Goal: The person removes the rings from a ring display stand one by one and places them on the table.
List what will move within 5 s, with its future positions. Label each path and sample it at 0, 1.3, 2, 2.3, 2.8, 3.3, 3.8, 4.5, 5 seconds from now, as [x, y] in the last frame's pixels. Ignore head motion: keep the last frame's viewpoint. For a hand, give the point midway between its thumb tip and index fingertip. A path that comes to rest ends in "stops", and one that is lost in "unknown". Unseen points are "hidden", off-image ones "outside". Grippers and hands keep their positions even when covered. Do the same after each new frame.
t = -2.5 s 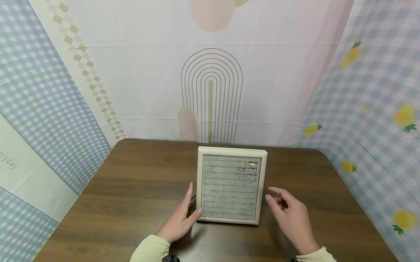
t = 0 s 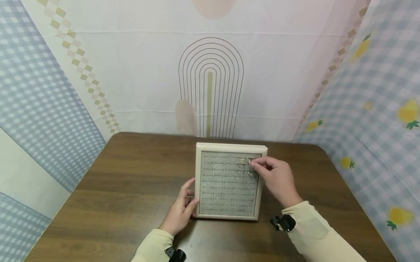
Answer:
dark metal ring: [251, 162] [266, 182] [268, 189] [268, 191] [267, 198] stops
right hand: [252, 164] [267, 183] [270, 190] [270, 193] [269, 198] [269, 193] [269, 179] [259, 169] [249, 168]

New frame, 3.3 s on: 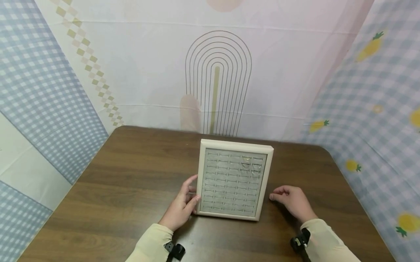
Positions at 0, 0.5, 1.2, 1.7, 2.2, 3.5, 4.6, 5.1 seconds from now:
silver ring: [256, 167] [256, 167] [256, 167] [254, 167] [254, 167] [257, 169] [265, 183] [269, 193]
right hand: [272, 194] [273, 179] [264, 168] [253, 167] [255, 168] [257, 172] [264, 186] [269, 196]

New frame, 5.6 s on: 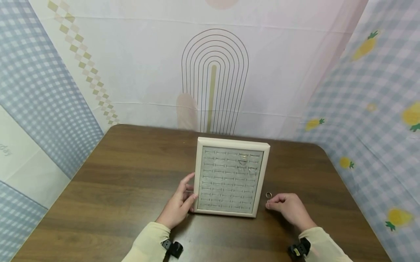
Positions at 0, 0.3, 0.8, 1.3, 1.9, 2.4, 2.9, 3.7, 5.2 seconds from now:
thin silver ring: [252, 171] [252, 171] [252, 171] [252, 171] [252, 171] [252, 171] [252, 171] [253, 172] [273, 182]
right hand: [268, 204] [267, 206] [268, 207] [269, 200] [269, 183] [258, 172] [252, 173] [254, 175] [272, 184]

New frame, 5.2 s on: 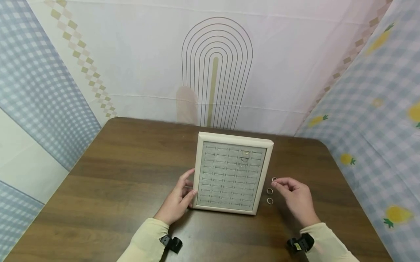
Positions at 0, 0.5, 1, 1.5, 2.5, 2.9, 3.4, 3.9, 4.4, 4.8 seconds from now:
gold ring: [245, 153] [245, 153] [245, 153] [245, 153] [245, 153] [245, 153] [245, 153] [245, 154] [246, 154] [255, 157]
right hand: [274, 182] [274, 185] [271, 182] [270, 182] [270, 179] [278, 165] [257, 156] [245, 154] [248, 157] [255, 160]

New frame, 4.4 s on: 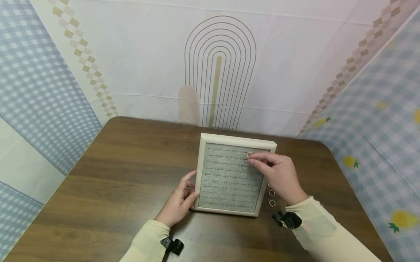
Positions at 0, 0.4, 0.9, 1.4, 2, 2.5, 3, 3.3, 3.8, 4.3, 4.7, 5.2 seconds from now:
gold ring: [249, 156] [258, 158] [283, 163] [282, 175] [280, 181] stops
right hand: [251, 159] [258, 163] [283, 167] [282, 177] [279, 182] [278, 186] [280, 180] [282, 170] [262, 165] [247, 163] [247, 165] [249, 168]

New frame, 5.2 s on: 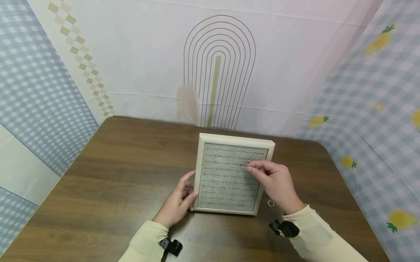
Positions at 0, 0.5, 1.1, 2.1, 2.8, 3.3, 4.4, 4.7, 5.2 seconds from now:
thin dark ring: [248, 165] [262, 174] [278, 188] [279, 194] [278, 193] hidden hidden hidden hidden
right hand: [248, 168] [263, 177] [278, 190] [279, 196] [279, 192] [274, 187] [251, 171] [244, 168] [243, 169]

